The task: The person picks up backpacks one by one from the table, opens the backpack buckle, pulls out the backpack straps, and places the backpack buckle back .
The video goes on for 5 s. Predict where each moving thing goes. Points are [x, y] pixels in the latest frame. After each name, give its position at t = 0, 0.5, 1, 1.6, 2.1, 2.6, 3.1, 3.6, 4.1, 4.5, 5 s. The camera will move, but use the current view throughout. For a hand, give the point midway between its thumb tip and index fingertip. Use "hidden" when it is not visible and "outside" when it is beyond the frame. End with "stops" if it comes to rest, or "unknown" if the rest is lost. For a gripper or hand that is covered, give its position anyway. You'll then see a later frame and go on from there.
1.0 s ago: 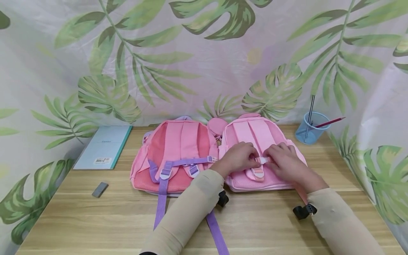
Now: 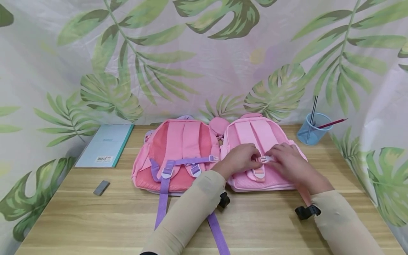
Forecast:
peach chest strap with white buckle: [263, 159] [262, 160] [263, 160] [263, 160] [263, 160] [263, 157] [264, 153] [264, 151] [264, 149] stops
left hand: [252, 162] [252, 163] [252, 162] [252, 162] [253, 162] [253, 159] [253, 154] [253, 151] unknown
right hand: [258, 159] [261, 154] [264, 155] [269, 157] [267, 158] [267, 157] [259, 157] [258, 158] [263, 150] [263, 148] [259, 148]

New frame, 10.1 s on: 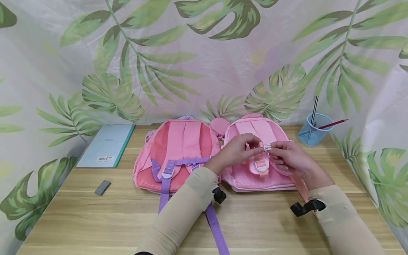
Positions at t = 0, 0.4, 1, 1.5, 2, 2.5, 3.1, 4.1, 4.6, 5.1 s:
left hand: [254, 149] [252, 148] [254, 148] [255, 150] [255, 153] [255, 155] [253, 160] [258, 146] stops
right hand: [259, 151] [260, 153] [260, 150] [260, 150] [261, 149] [263, 148] [267, 146] [266, 148] [264, 147] [261, 147]

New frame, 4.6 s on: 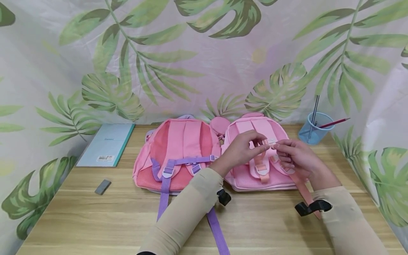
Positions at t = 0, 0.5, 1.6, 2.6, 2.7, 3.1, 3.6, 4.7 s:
left hand: [259, 145] [258, 146] [258, 148] [258, 149] [258, 149] [257, 152] [263, 139] [264, 142]

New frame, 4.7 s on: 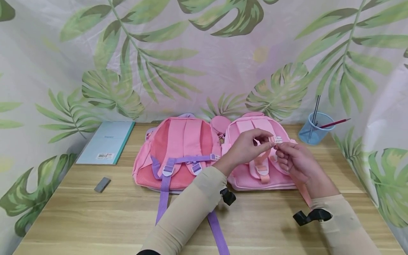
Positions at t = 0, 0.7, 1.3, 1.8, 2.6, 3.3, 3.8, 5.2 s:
peach chest strap with white buckle: [274, 141] [274, 143] [274, 145] [274, 145] [277, 145] [281, 144] [281, 145] [289, 158]
left hand: [264, 141] [263, 144] [265, 146] [265, 145] [264, 147] [262, 152] [263, 152] [262, 160]
right hand: [267, 145] [266, 145] [267, 144] [268, 145] [271, 143] [279, 143] [281, 145] [296, 157]

